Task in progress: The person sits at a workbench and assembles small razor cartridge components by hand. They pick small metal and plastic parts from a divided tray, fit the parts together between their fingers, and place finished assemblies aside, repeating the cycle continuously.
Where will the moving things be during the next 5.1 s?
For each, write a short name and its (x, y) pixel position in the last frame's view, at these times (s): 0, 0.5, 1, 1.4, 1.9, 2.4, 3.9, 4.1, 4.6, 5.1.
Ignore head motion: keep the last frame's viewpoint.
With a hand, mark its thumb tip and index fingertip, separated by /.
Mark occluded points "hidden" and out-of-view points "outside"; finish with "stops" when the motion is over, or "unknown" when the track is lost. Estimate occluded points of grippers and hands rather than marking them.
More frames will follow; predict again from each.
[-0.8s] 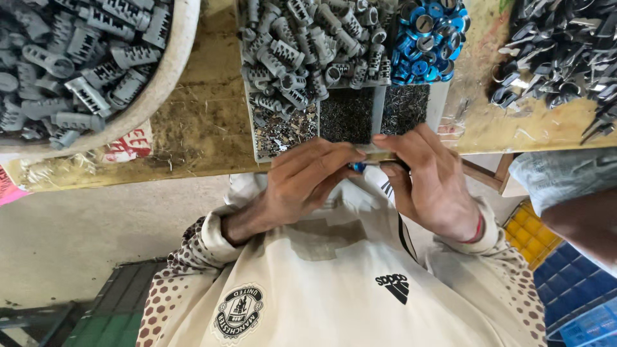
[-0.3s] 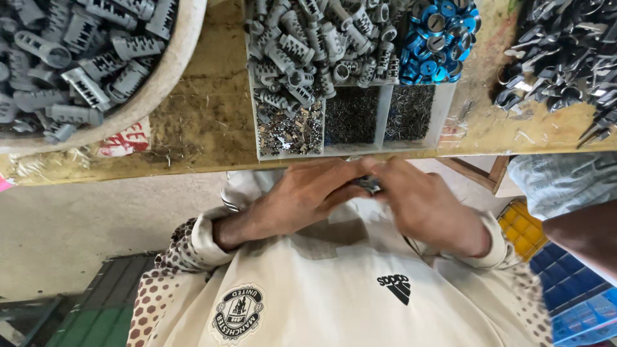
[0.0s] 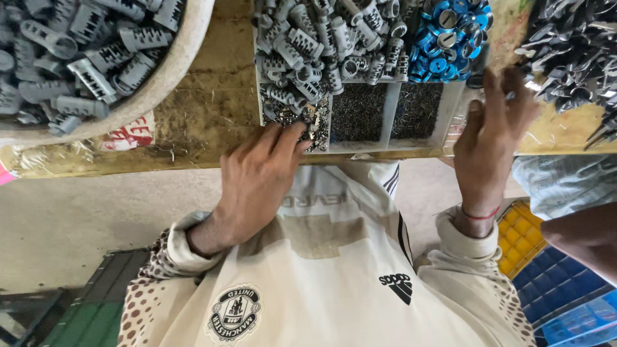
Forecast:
tiny metal shutter plate: hidden hidden (333, 150) (369, 157) (367, 158) (353, 147) (355, 161) (356, 170) (371, 163) (371, 178)
tiny dark spring: hidden hidden hidden (374, 159) (370, 160) (364, 148) hidden hidden hidden hidden
left hand: (305, 146)/(301, 133) (287, 149)/(301, 125) (317, 153)/(330, 144) (359, 157)/(365, 141) (353, 156)/(359, 143) (344, 149)/(348, 135) (349, 165)/(353, 156) (350, 171)/(355, 163) (362, 168)/(365, 159) (360, 181)/(364, 172)
right hand: (485, 98)/(489, 77) (359, 132)/(360, 120) (361, 133)/(363, 123) (381, 162)/(380, 154) (376, 159)/(372, 155) (373, 153)/(371, 145) (412, 130)/(418, 126) (406, 132)/(414, 123) (408, 154)/(411, 149) (374, 185)/(378, 175)

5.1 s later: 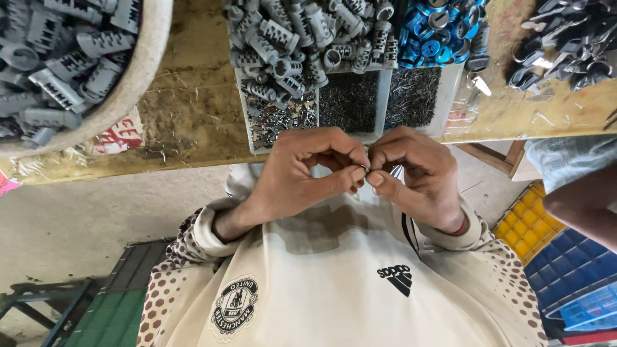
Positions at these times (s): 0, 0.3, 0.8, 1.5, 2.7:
tiny metal shutter plate: (366, 170) (355, 171) (361, 182) hidden hidden
left hand: (356, 173)/(359, 163) (350, 174)/(354, 168) (352, 183)/(355, 179) (350, 152)/(346, 150) (347, 144)/(350, 133)
right hand: (372, 176)/(376, 165) (361, 176)/(367, 170) (398, 32)/(409, 18) (370, 142)/(375, 126) (362, 148)/(366, 135)

